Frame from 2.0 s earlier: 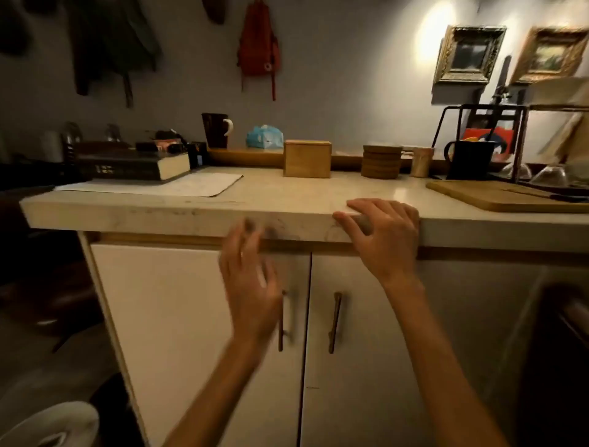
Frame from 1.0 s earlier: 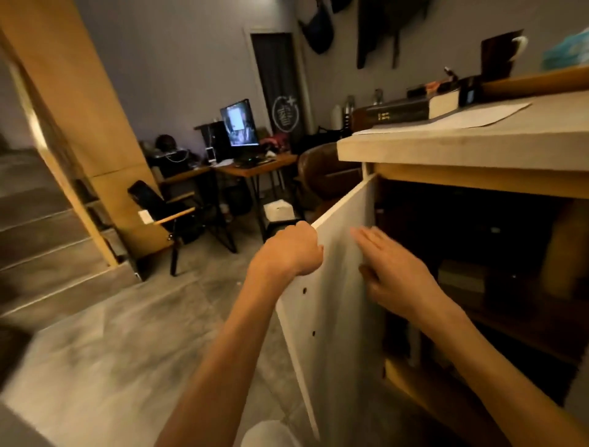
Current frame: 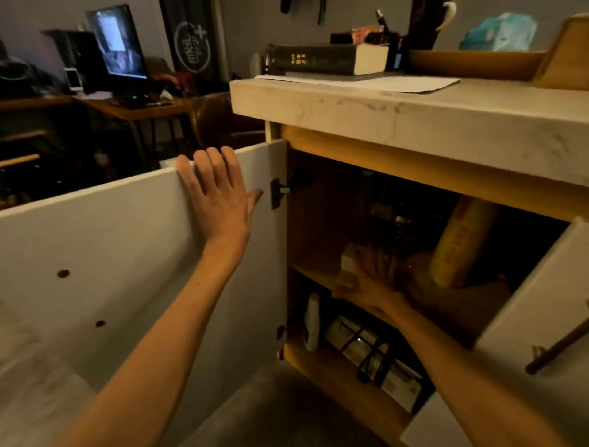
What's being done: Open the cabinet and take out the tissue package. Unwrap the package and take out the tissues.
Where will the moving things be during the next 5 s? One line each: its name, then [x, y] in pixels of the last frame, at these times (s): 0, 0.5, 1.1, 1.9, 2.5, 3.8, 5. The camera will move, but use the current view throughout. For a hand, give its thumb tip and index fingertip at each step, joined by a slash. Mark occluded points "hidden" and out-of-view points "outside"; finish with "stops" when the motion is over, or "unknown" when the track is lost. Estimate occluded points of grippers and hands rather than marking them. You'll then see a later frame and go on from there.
white cabinet door: [156, 295] [178, 299] [193, 335] [351, 308] [324, 173] [324, 173] hidden
clear plastic bag: [354, 267] [318, 303] [386, 407] outside hidden outside outside
stack of white tissues: [352, 265] [330, 284] [357, 333] outside outside outside outside
left hand: [256, 191]/[217, 150] [235, 197]/[217, 153] [189, 201]/[221, 182] [456, 235]/[497, 98] [460, 191]/[490, 115] outside outside
right hand: [330, 293]/[356, 247] [338, 307]/[326, 274] [411, 348]/[387, 312] outside unknown

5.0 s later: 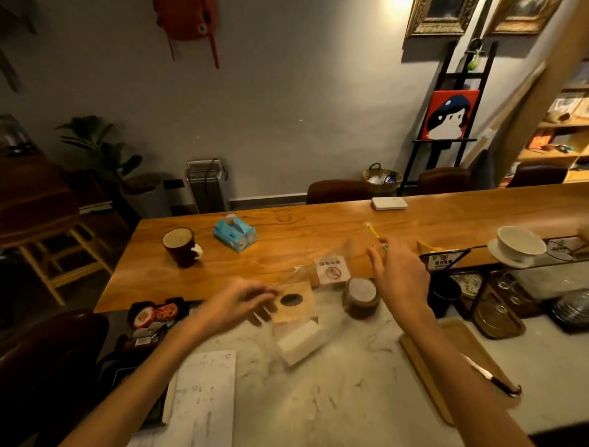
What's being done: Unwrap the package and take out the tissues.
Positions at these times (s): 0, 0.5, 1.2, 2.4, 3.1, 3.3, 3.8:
clear plastic bag: [311, 304] [354, 350] [300, 365] [277, 348] [276, 341] [281, 344] [290, 351]
stack of white tissues: [301, 342] [335, 384] [301, 394] [273, 385] [277, 379] [280, 379] [295, 383]
left hand: [271, 299]/[283, 295] [317, 296]/[289, 251] [298, 310]/[307, 305] [259, 305]/[249, 269] [276, 271]/[277, 268] [306, 292]/[310, 272] [278, 292]/[274, 284]
right hand: [367, 247]/[379, 239] [337, 304]/[318, 292] [316, 311]/[314, 291] [321, 297]/[317, 290] [302, 301]/[296, 293] [302, 301]/[293, 295] [318, 311]/[312, 297]

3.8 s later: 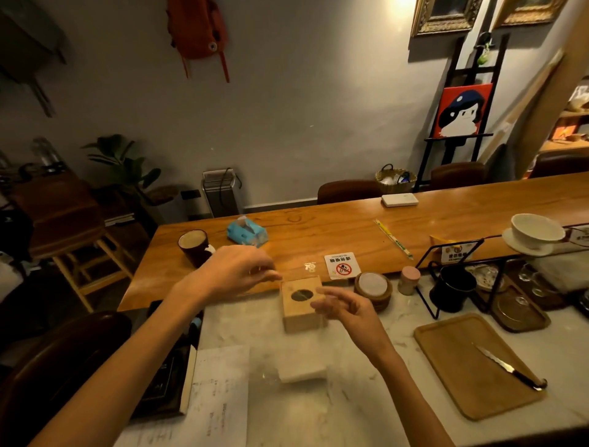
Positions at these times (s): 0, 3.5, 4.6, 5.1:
clear plastic bag: [296, 336] [320, 394] [322, 390] [314, 385]
stack of white tissues: [302, 367] [303, 395] hidden hidden
left hand: [282, 279]/[280, 273] [281, 384]/[282, 397] [269, 361]/[278, 375] [268, 362]/[277, 375]
right hand: [323, 298]/[317, 285] [322, 400]/[319, 374] unknown

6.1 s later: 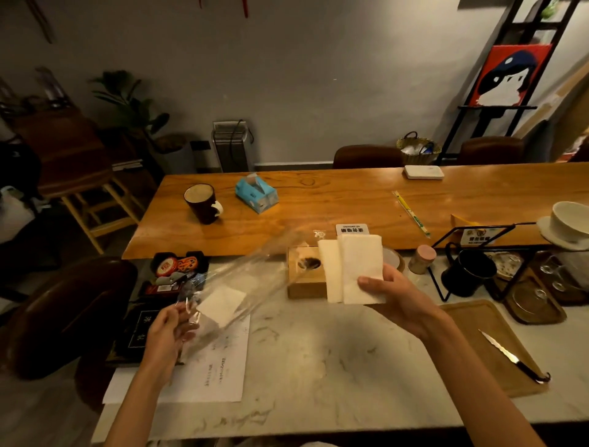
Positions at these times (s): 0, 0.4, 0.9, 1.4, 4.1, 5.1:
clear plastic bag: [241, 290] [253, 318] [272, 331] [268, 349] [279, 329] [218, 318]
stack of white tissues: [354, 269] [371, 308] [383, 345] [374, 350] [374, 350] [376, 344]
single folded white tissue: [222, 305] [232, 322] [236, 338] [249, 341] hidden hidden
left hand: [174, 311]/[189, 308] [202, 324]/[211, 323] [206, 334]/[221, 330] [216, 334]/[233, 334] [263, 279]/[276, 274] [187, 395]/[208, 374]
right hand: [358, 285]/[348, 259] [367, 321]/[369, 293] [387, 329]/[390, 309] [315, 335]/[288, 327] [283, 314]/[264, 304] [390, 343]/[397, 330]

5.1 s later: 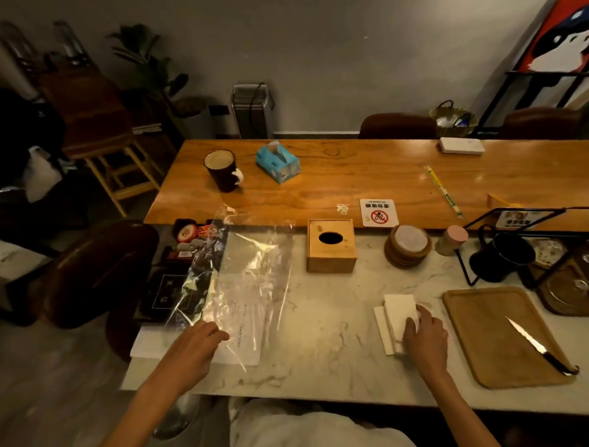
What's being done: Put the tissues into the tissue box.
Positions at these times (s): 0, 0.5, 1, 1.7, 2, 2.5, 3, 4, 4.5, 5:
stack of white tissues: [397, 323] [397, 329] [397, 329] [397, 329] [397, 329] [397, 329] [397, 329] [415, 334] [426, 331] [425, 346]
wooden tissue box: [331, 252] [331, 252] [332, 254] [329, 332] stops
wooden lid with oval hole: [330, 239] [330, 239] [332, 244] [329, 326] [330, 326] [332, 294] [329, 283] stops
left hand: [208, 356]/[228, 338] [296, 252]/[301, 255] [316, 236]/[312, 233] [310, 321]/[303, 308] [302, 320]/[303, 310] [301, 319]/[304, 305] [302, 321]/[299, 303] [426, 355]/[383, 337] [424, 352]/[411, 316] [425, 354]/[403, 310]
right hand: [411, 323]/[419, 310] [377, 259]/[382, 253] [354, 237]/[349, 232] [354, 321]/[353, 308] [336, 336]/[355, 301] [349, 297]/[346, 286] [342, 271]/[347, 260] [427, 337]/[417, 309] [441, 352]/[439, 323] [432, 356]/[454, 320]

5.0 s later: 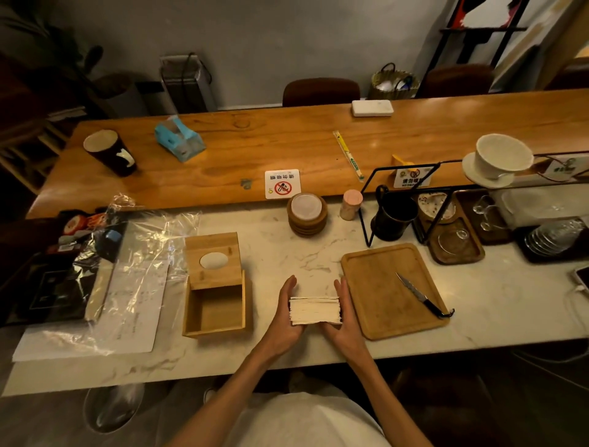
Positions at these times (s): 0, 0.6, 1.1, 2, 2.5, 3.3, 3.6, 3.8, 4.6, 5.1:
stack of white tissues: [315, 310] [312, 304] [315, 307] [311, 289] [314, 306] [314, 304] [318, 312] [319, 320] [320, 313] [230, 293]
left hand: [312, 318]/[293, 278] [306, 317]/[297, 281] [307, 317]/[284, 279] [305, 295]/[285, 268] [309, 321]/[291, 286] [307, 329]/[298, 288] [308, 329]/[300, 302] [312, 335]/[297, 300] [195, 309]/[188, 286] [196, 270]/[198, 252]
right hand: [317, 319]/[340, 281] [329, 318]/[336, 278] [321, 314]/[354, 280] [322, 296]/[330, 278] [326, 322]/[328, 293] [333, 328]/[329, 291] [324, 325]/[340, 286] [321, 329]/[344, 290] [310, 313]/[315, 303] [221, 303]/[221, 275]

